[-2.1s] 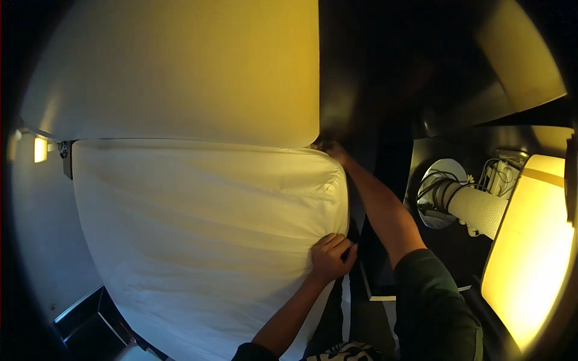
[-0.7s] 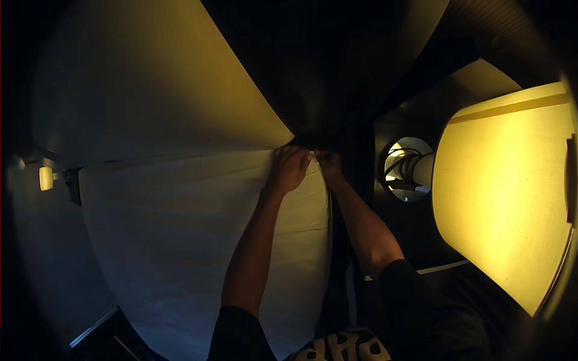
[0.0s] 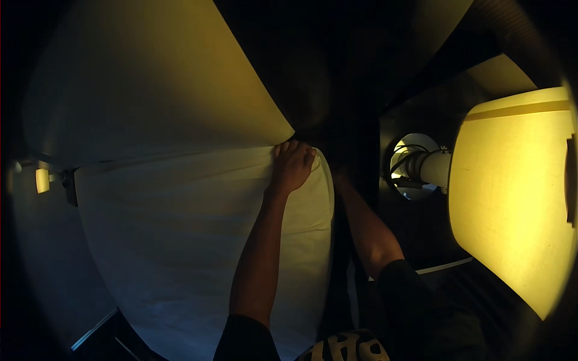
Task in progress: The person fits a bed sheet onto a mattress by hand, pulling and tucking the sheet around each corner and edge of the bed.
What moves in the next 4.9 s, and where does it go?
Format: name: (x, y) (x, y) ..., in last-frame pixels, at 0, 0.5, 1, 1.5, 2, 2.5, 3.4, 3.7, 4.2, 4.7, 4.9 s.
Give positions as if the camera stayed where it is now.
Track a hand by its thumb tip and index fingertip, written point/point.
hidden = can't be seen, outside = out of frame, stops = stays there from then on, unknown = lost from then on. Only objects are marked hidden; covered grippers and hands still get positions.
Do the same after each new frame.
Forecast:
left hand: (311, 154)/(309, 151) (312, 152)/(310, 151) (313, 152)/(311, 150) (313, 168)/(311, 155) (322, 228)/(318, 212) (322, 229)/(319, 213) (328, 210)/(323, 206) (340, 213)/(335, 217) (333, 234)/(326, 239) (338, 241)/(336, 242) (338, 241)/(336, 243)
right hand: (324, 171)/(322, 169) (324, 170)/(321, 172) (321, 170)/(319, 173) (321, 168)/(323, 170) (329, 165)/(324, 166) (320, 159)/(317, 162) (323, 164)/(322, 167) (320, 165)/(321, 165) (290, 145)/(290, 147) (291, 143)/(294, 149) (303, 141)/(300, 140)

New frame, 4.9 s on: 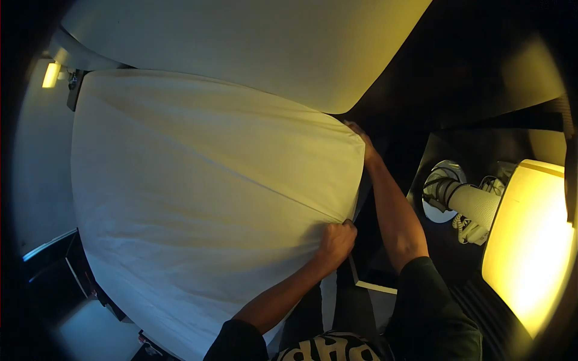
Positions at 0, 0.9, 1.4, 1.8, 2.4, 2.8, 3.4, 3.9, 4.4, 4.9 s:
white bed sheet: (201, 190) (197, 187) (195, 183) (191, 187) (184, 189) (203, 200) (212, 209) (211, 201) (204, 187) (204, 182)
left hand: (347, 235)/(345, 236) (345, 229)/(342, 232) (346, 230)/(344, 231) (343, 230)/(340, 230) (323, 217)/(317, 213) (321, 217)/(318, 216) (324, 218)/(321, 217) (350, 184)/(344, 174) (319, 162)/(306, 139) (318, 160)/(306, 135)
right hand: (348, 124)/(342, 122) (339, 133)/(340, 130) (328, 125)/(325, 120) (335, 122)/(335, 121) (360, 137)/(348, 137) (360, 145)/(361, 144) (361, 146)/(362, 151) (345, 155)/(343, 156) (344, 142)/(343, 140) (345, 140)/(344, 136)

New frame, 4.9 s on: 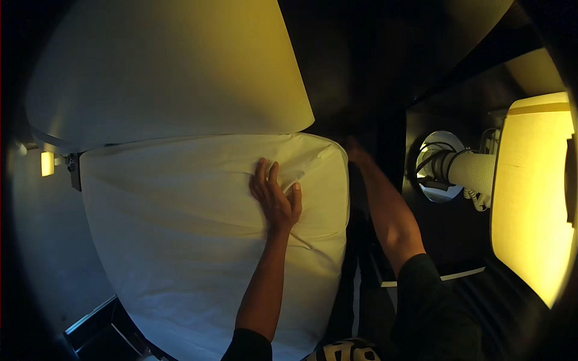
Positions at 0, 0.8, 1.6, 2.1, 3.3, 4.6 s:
left hand: (296, 183)/(276, 164) (297, 183)/(278, 164) (299, 183)/(281, 164) (311, 147)/(306, 137) (334, 141)/(329, 140) (334, 140)/(330, 139)
right hand: (333, 146)/(332, 142) (343, 162)/(340, 166) (343, 166)/(340, 175) (341, 166)/(339, 174) (339, 164)/(338, 164) (341, 156)/(333, 161)

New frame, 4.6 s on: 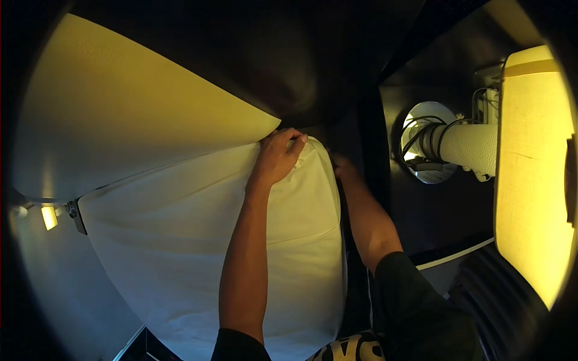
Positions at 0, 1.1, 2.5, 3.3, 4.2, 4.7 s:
white bed sheet: (206, 251) (203, 243) (218, 241) (214, 239) stops
left hand: (304, 138)/(300, 137) (303, 138)/(301, 137) (313, 143)/(301, 145) (312, 142)/(302, 145) (312, 143)/(303, 146) (288, 145)/(289, 138)
right hand: (325, 147)/(318, 153) (325, 155)/(325, 158) (322, 149)/(322, 152) (324, 148)/(319, 148) (319, 140)/(320, 145) (318, 143)/(323, 142)

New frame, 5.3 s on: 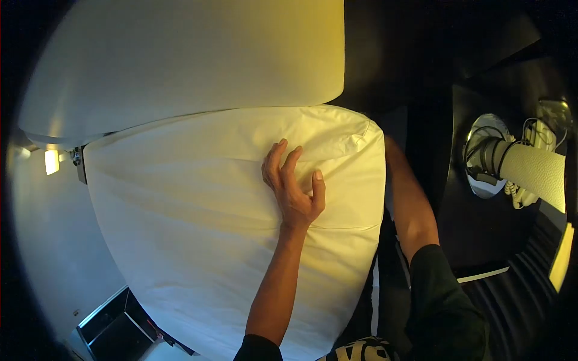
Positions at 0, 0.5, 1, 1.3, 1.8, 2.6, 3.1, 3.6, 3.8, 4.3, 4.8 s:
white bed sheet: (226, 217) (227, 214) (227, 214) (224, 218) (218, 226) (255, 233) (266, 224) (271, 220) (269, 217) (264, 216) (240, 213)
left hand: (315, 171)/(298, 150) (319, 174)/(306, 153) (316, 173)/(304, 155) (315, 173)/(302, 153) (306, 179)/(292, 166) (375, 222)/(360, 216) (384, 189)/(366, 187) (388, 180)/(369, 178) (392, 177)/(373, 174) (399, 173)/(385, 166) (406, 232)/(406, 215)
right hand: (357, 134)/(353, 137) (365, 130)/(364, 133) (358, 131)/(353, 133) (360, 130)/(350, 132) (352, 119)/(337, 124) (378, 134)/(368, 138) (371, 114)/(365, 118) (369, 118)/(364, 119) (371, 118)/(367, 118) (374, 124)/(370, 121) (364, 128)/(360, 121)

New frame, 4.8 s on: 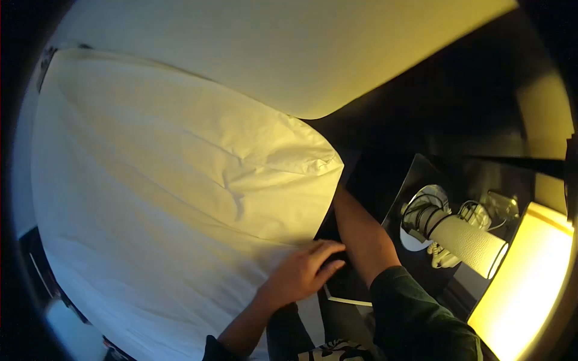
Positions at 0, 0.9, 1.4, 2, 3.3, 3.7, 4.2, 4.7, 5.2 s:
white bed sheet: (167, 190) (157, 188) (138, 180) (141, 187) (150, 187) stops
left hand: (339, 260)/(340, 245) (339, 148)/(328, 145) (354, 158)/(330, 165) (364, 170)/(336, 164) (364, 165)/(350, 155) (337, 212)/(331, 212) (329, 220)/(326, 221) (335, 225)/(320, 228) (315, 228)/(300, 230)
right hand: (316, 153)/(313, 145) (313, 149)/(295, 149) (325, 161)/(304, 158) (305, 171)/(296, 171) (314, 163)/(304, 161) (307, 153)/(297, 151) (313, 163)/(305, 161) (307, 171)/(306, 168) (312, 172)/(315, 167)

